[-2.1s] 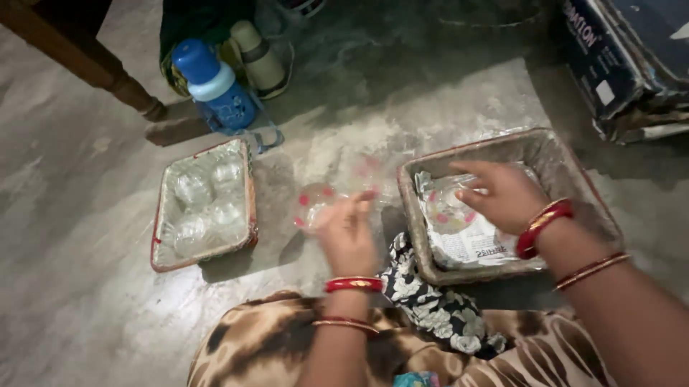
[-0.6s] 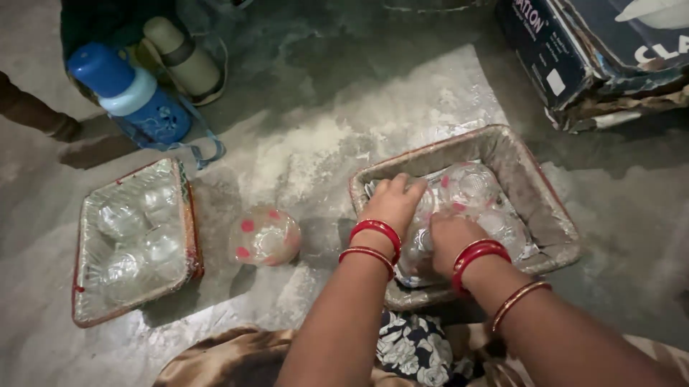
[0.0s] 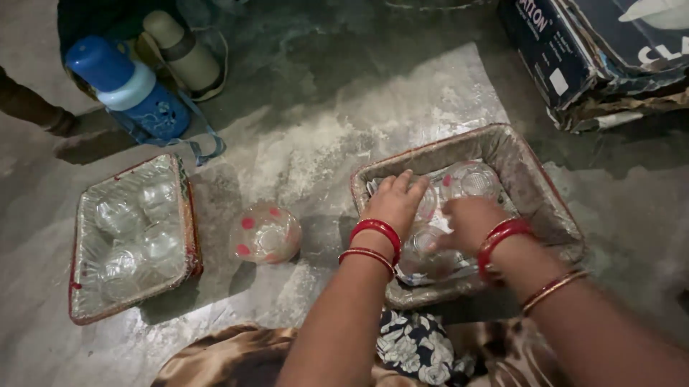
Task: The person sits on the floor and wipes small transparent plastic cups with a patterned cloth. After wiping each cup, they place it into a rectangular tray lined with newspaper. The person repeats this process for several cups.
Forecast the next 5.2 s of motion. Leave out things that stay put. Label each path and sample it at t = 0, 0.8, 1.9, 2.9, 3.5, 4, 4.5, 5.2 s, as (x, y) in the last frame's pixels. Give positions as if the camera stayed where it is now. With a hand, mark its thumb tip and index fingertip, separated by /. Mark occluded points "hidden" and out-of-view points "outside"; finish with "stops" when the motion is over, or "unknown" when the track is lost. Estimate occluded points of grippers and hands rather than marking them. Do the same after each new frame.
clear cup with pink dots: (265, 232) (265, 232) (353, 204) (426, 242) (424, 247) (416, 249) (425, 256) (425, 256)
clear cup with pink dots: hidden hidden (272, 238) (272, 238) (272, 238) (272, 238) (269, 236) (406, 190)
left hand: (408, 202)/(425, 178) (395, 229)/(408, 198) (344, 224)/(347, 213) (423, 276)/(395, 235) (423, 284)/(408, 247) (403, 277)/(405, 248) (282, 268)/(282, 259) (379, 207)/(385, 201)
right hand: (437, 249)/(448, 217) (449, 242)/(446, 209) (442, 245)/(432, 169) (448, 253)/(434, 219) (441, 261)/(419, 225) (434, 263)/(418, 224) (392, 250)/(385, 224) (450, 184)/(439, 177)

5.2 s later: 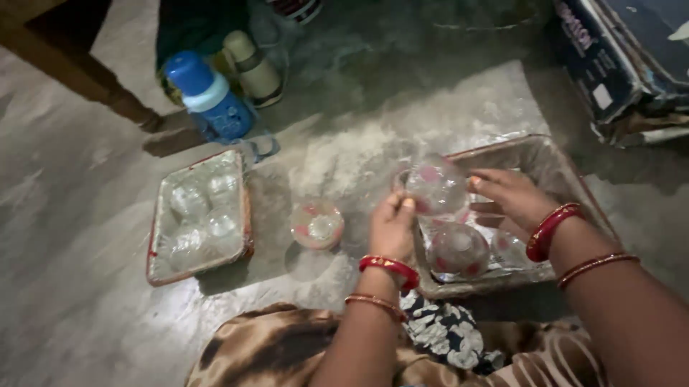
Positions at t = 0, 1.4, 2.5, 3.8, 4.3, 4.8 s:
clear cup with pink dots: (318, 224) (318, 224) (312, 222) (539, 217) (523, 227) (523, 228)
left hand: (410, 200)/(416, 196) (440, 206)/(417, 183) (324, 237)/(323, 236) (510, 222)/(508, 218) (493, 233)/(488, 208) (506, 240)/(504, 213)
right hand: (478, 183)/(468, 178) (456, 199)/(464, 187) (423, 241)/(403, 209) (549, 246)/(552, 188) (540, 253)/(543, 201) (543, 231)/(539, 207)

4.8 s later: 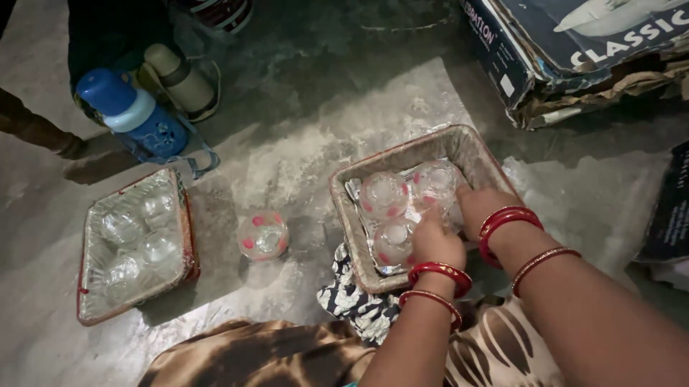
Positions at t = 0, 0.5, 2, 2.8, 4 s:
clear cup with pink dots: (456, 215) (431, 222) hidden (425, 221) (425, 221)
clear cup with pink dots: (263, 233) (263, 233) (299, 218) (457, 146) (424, 183)
left hand: (443, 228)/(439, 203) (426, 229)/(427, 200) (310, 238)/(312, 228) (399, 181)/(401, 175) (399, 181)/(392, 171)
right hand: (472, 216)/(468, 195) (451, 218)/(442, 188) (372, 245)/(356, 197) (452, 165)/(467, 118) (427, 187)/(421, 151)

